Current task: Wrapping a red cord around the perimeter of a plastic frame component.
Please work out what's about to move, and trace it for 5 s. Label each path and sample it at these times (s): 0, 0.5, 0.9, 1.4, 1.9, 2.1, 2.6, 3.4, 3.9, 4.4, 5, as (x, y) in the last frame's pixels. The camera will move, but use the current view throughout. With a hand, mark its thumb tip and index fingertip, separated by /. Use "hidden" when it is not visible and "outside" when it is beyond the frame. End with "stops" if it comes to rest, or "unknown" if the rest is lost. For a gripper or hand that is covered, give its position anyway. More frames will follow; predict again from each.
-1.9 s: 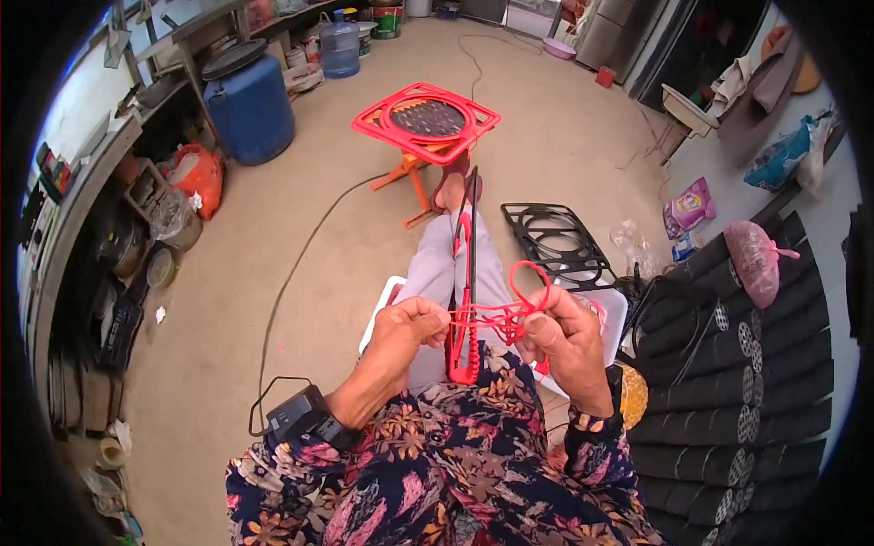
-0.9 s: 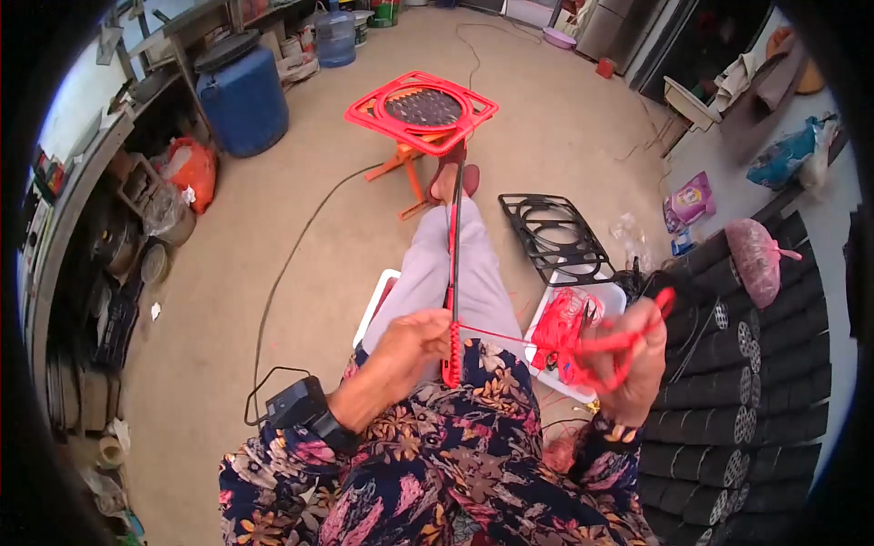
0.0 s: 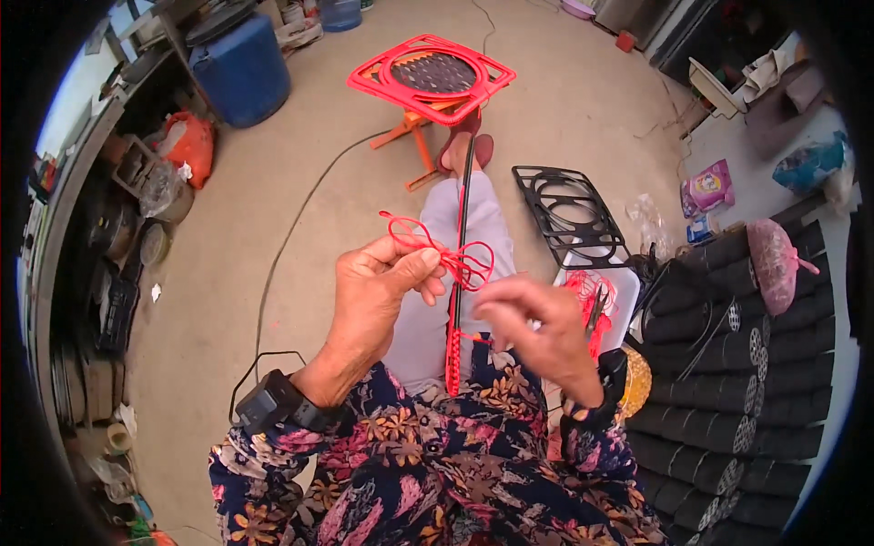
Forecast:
red cord: (448, 258) (440, 306) (480, 307) (475, 386) (489, 313) (523, 271) (442, 302) (431, 324) (529, 297) (468, 462) (466, 283)
red plastic frame with black rim: (459, 273) (455, 271) (468, 271) (467, 263) (454, 261) (456, 262) (453, 264) (452, 268) (475, 265) stops
left hand: (432, 253)/(438, 256) (449, 317)/(452, 317) (442, 321)/(458, 315) (469, 339)/(481, 316) (457, 308)/(457, 300) (436, 284)/(442, 296) (437, 309)/(437, 313) (429, 305)/(426, 297) (439, 307)/(448, 308) (471, 348)/(478, 305) (439, 266)/(442, 240)
right hand: (488, 313)/(487, 305) (464, 336)/(462, 311) (497, 319)/(495, 303) (478, 371)/(479, 353) (515, 337)/(513, 316) (536, 280)/(544, 255) (453, 315)/(450, 302) (451, 320)/(445, 298) (538, 308)/(528, 301) (484, 446)/(475, 424) (467, 286)/(473, 274)

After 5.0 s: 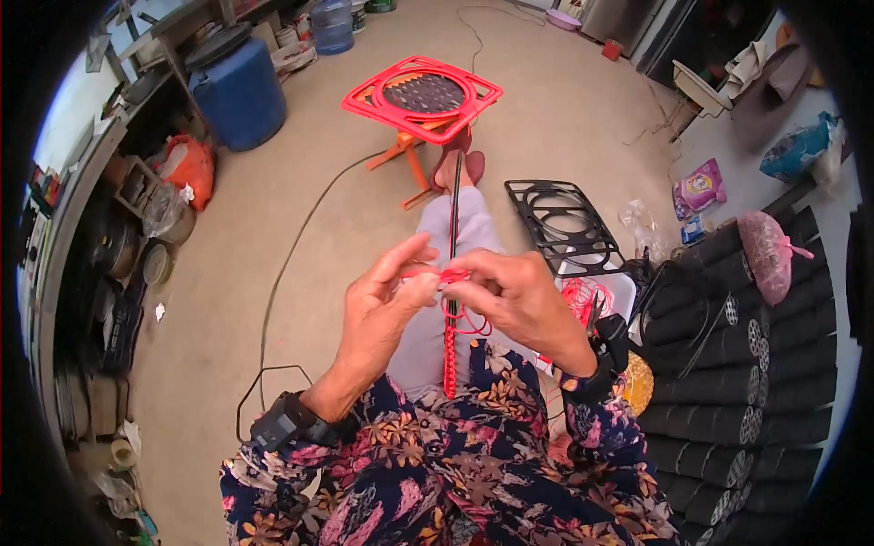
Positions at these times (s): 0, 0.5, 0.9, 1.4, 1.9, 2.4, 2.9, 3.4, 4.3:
red cord: (453, 287) (420, 279) (401, 290) (440, 320) (483, 290) (481, 462) (447, 317) (432, 304) (418, 316)
left hand: (427, 272)/(430, 249) (411, 254)/(415, 255) (379, 285)/(383, 284) (435, 322)/(441, 320) (415, 310)/(428, 311) (455, 333)/(454, 314) (446, 323)/(444, 315) (427, 316)/(433, 323) (414, 312)/(420, 316)
right hand: (454, 290)/(460, 279) (466, 290)/(455, 274) (541, 273)/(527, 263) (456, 332)/(453, 321) (499, 295)/(498, 285) (492, 461)/(482, 437) (454, 330)/(445, 303) (443, 327)/(442, 315) (428, 320)/(429, 306)

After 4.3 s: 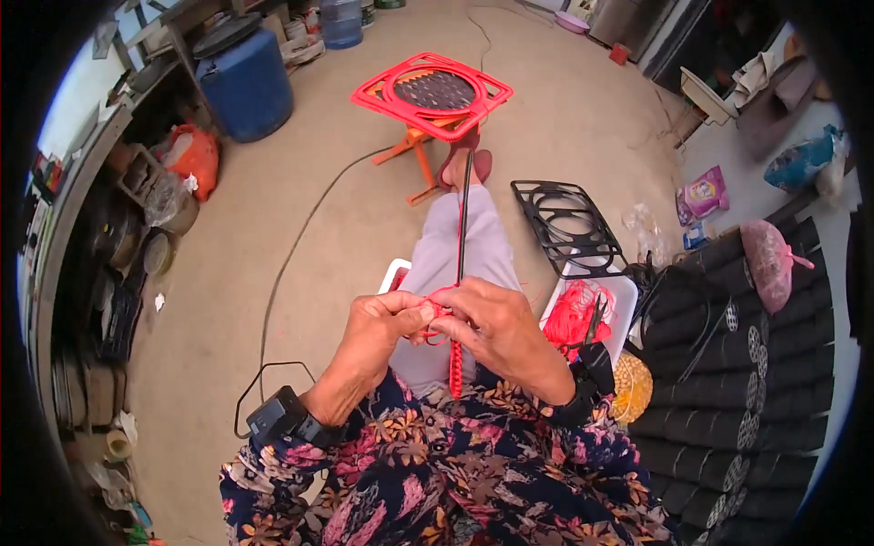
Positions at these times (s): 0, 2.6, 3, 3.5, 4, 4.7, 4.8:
red cord: (433, 314) (450, 317) (465, 322) (504, 320) (471, 449) (528, 327) (506, 318)
left hand: (428, 310)/(434, 314) (443, 324)/(450, 317) (463, 341)/(471, 331) (479, 342)/(487, 335) (476, 341)/(477, 316) (472, 320)/(467, 282) (489, 333)/(496, 304)
right hand: (444, 318)/(445, 304) (497, 313)/(496, 309) (478, 331)/(472, 319) (520, 323)/(520, 314) (460, 455)/(462, 438) (528, 316)/(525, 300) (516, 306)/(514, 292)

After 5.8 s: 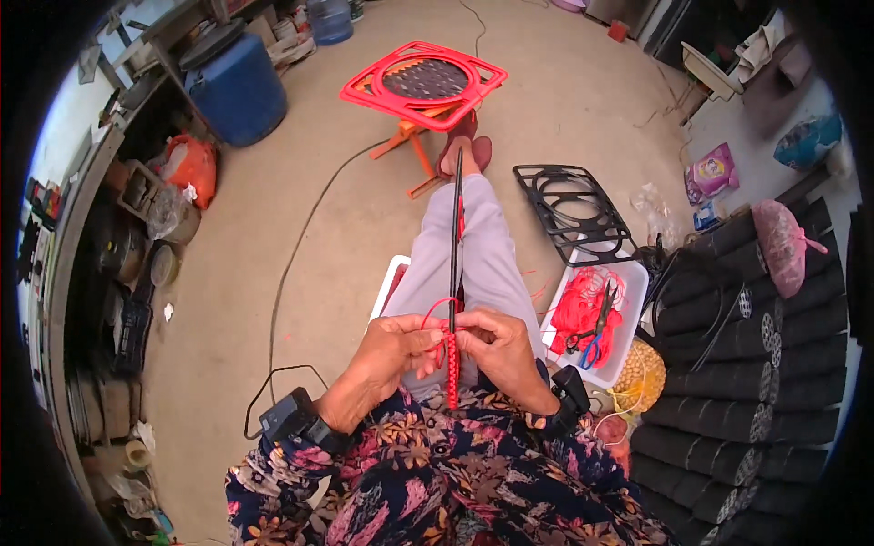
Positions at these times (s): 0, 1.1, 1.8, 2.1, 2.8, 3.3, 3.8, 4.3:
red cord: (440, 325) (483, 301) (494, 455) (491, 289) (441, 290) (452, 325) (457, 328) (496, 323)
left hand: (438, 329)/(444, 333) (434, 319)/(441, 326) (451, 322)/(479, 323) (400, 301)/(421, 303) (433, 288)/(440, 291) (453, 329)/(457, 335) (464, 339)/(468, 348) (478, 350)/(485, 334)
right hand: (455, 335)/(452, 324) (502, 303)/(500, 298) (493, 467)/(493, 448) (508, 287)/(505, 287) (461, 273)/(454, 266) (476, 337)/(469, 331) (475, 338)/(473, 328) (535, 303)/(525, 301)

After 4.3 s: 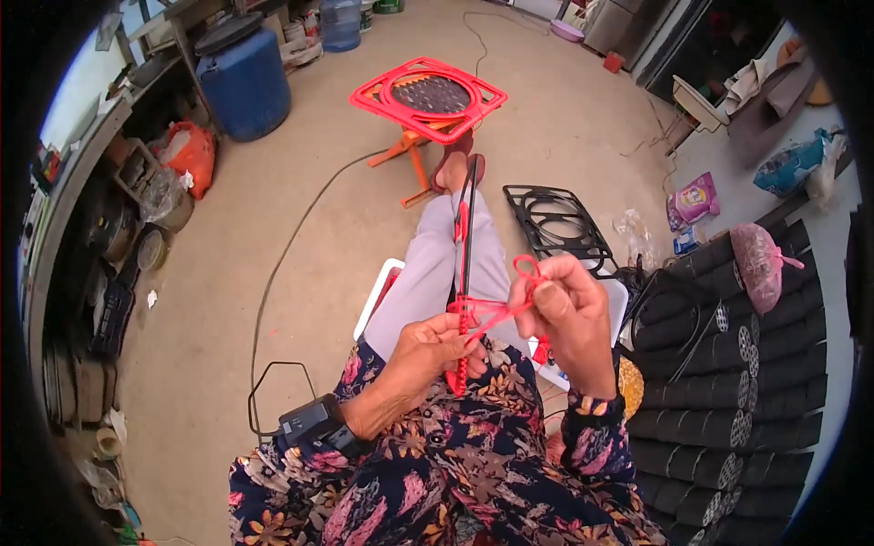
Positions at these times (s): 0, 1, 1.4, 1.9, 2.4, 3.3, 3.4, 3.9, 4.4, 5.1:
red cord: (503, 306) (529, 281) (442, 311) (448, 307) (455, 307) (441, 311) (449, 309) (605, 360) (662, 343) (639, 535)
left hand: (477, 341)/(482, 329) (450, 306)/(448, 310) (435, 320)/(437, 321) (435, 323)/(444, 329) (443, 318)/(452, 327) (430, 307)/(439, 319) (425, 303)/(435, 312) (456, 332)/(477, 324) (453, 325)/(472, 310) (452, 301)/(481, 298)
right hand: (539, 287)/(528, 287) (557, 288)/(568, 271) (451, 337)/(449, 336) (452, 326)/(449, 318) (456, 324)/(458, 315) (450, 317)/(451, 301) (467, 310)/(469, 299) (655, 329)/(638, 330) (739, 333)/(715, 321) outside/(716, 538)

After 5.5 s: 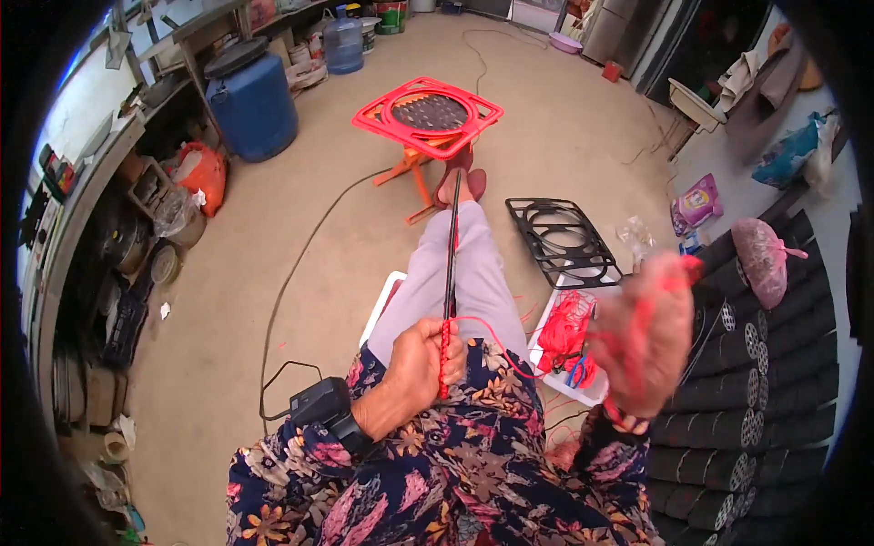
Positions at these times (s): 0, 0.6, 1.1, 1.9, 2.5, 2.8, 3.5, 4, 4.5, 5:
red cord: (621, 348) (441, 295) (421, 291) (451, 325) (468, 315) (504, 309) (295, 495) (450, 278) (445, 315) (445, 314)
red plastic frame with black rim: (451, 277) (454, 254) (454, 254) (453, 283) stops
left hand: (442, 324)/(455, 333) (429, 284)/(446, 294) (403, 289)/(414, 295) (441, 336)/(446, 344) (441, 326)/(451, 322) (457, 331)/(468, 329) (455, 331)/(458, 324) (415, 320)/(425, 327) (433, 338)/(442, 342) (438, 333)/(443, 342)
right hand: (650, 286)/(650, 284) (444, 281)/(441, 279) (478, 311)/(468, 296) (459, 338)/(455, 334) (485, 320)/(485, 312) (532, 289)/(526, 284) (295, 475)/(290, 460) (487, 298)/(490, 294) (454, 341)/(453, 327) (455, 341)/(454, 334)

